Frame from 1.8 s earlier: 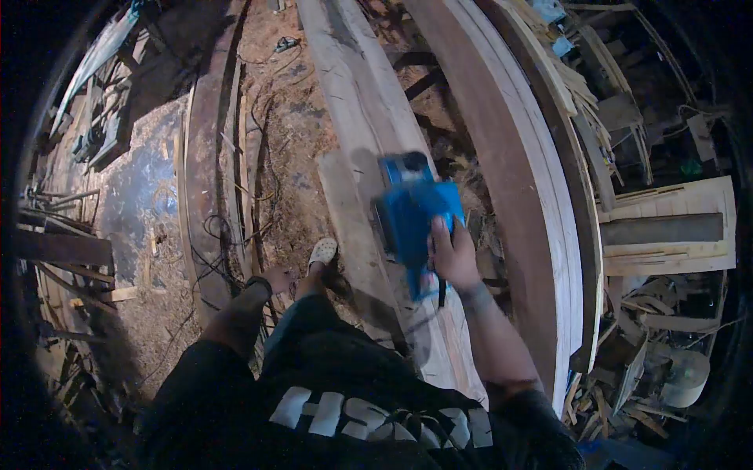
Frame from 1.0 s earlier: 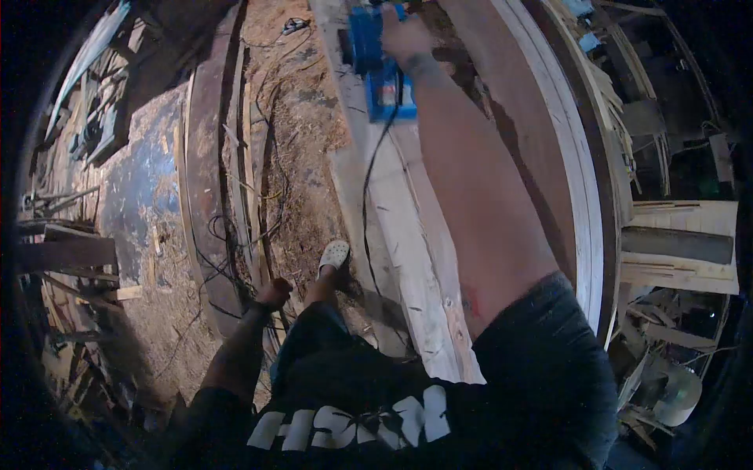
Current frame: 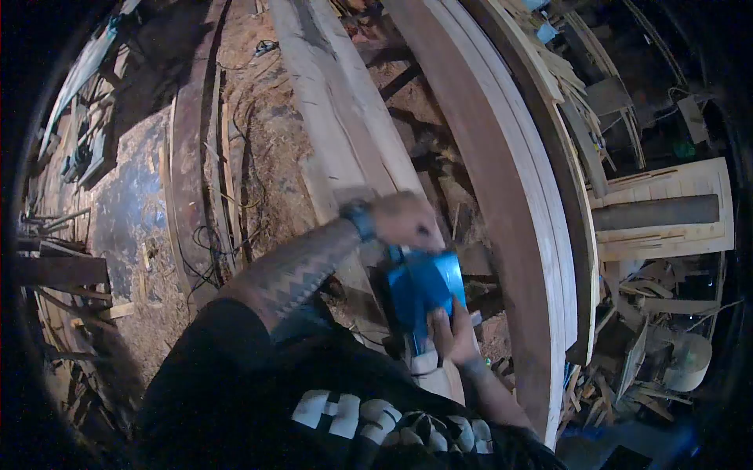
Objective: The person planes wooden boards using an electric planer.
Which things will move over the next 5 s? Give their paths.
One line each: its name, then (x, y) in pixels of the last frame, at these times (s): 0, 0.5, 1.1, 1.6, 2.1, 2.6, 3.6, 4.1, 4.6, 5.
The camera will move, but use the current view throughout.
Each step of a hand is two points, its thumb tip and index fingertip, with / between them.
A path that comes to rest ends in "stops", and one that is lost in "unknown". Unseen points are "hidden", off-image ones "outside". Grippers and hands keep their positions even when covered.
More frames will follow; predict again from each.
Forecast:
blue electric planer: (424, 288) (360, 142) (327, 68) (398, 204) (441, 287) (367, 131) (411, 233) (434, 276) (370, 140) (344, 87)
left hand: (430, 249)/(424, 231) (263, 295)/(255, 298) (277, 278)/(275, 278) (288, 200)/(294, 199) (318, 156)/(332, 149) (274, 264)/(271, 258) (297, 166)/(314, 174) (311, 156)/(334, 153) (286, 292)/(284, 287) (271, 282)/(271, 277)
right hand: (437, 310)/(439, 297) (368, 125)/(373, 136) (324, 35)/(334, 48) (423, 203)/(419, 208) (463, 316)/(462, 301) (376, 106)/(380, 121) (433, 250)/(436, 238) (458, 302)/(456, 294) (380, 119)/(384, 133) (349, 55)/(353, 81)

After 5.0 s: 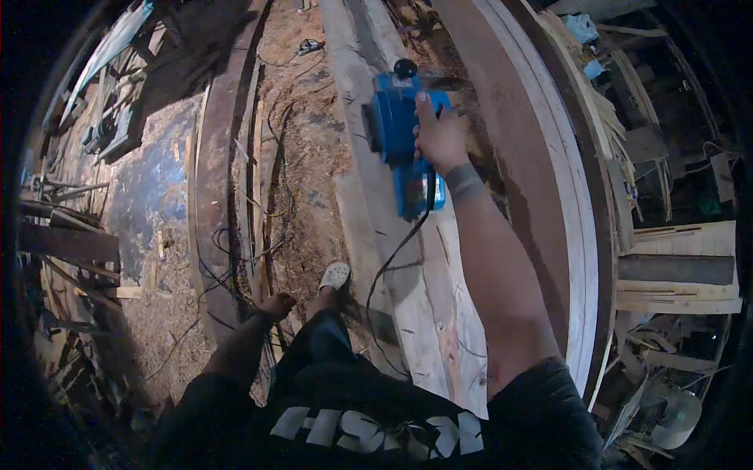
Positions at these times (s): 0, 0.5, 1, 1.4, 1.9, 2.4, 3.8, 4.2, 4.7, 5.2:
blue electric planer: (407, 132) (406, 135) (462, 421) (452, 299) (413, 164) (387, 83) (434, 235) (411, 154) (387, 73) (457, 344)
left hand: (291, 307)/(292, 301) (348, 143)/(342, 130) (467, 410)/(481, 395) (436, 252)/(429, 213) (288, 323)/(292, 318) (286, 289)/(280, 290) (374, 260)/(390, 265) (379, 264)/(391, 270) (363, 254)/(366, 250) (351, 233)/(368, 240)
right hand: (420, 94)/(418, 124) (414, 107)/(417, 119) (465, 447)/(477, 428) (467, 313)/(464, 310) (426, 136)/(431, 151) (391, 46)/(399, 68) (452, 224)/(450, 230) (423, 124)/(426, 143) (389, 38)/(397, 59) (472, 368)/(477, 353)

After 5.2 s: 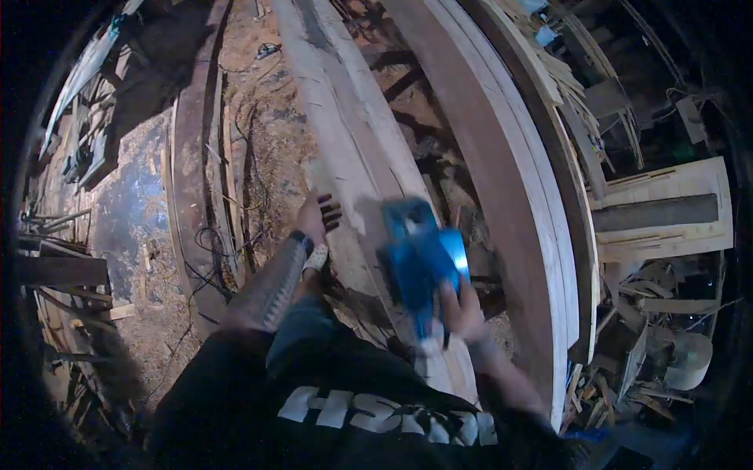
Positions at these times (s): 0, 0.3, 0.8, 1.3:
blue electric planer: (424, 263) (459, 365) (393, 179) (351, 85)
left hand: (316, 190)/(333, 196) (325, 168)/(343, 164) (319, 186)/(330, 195) (258, 297)/(258, 292)
right hand: (443, 283)/(447, 273) (475, 399)/(485, 379) (408, 166)/(408, 177) (355, 52)/(362, 71)

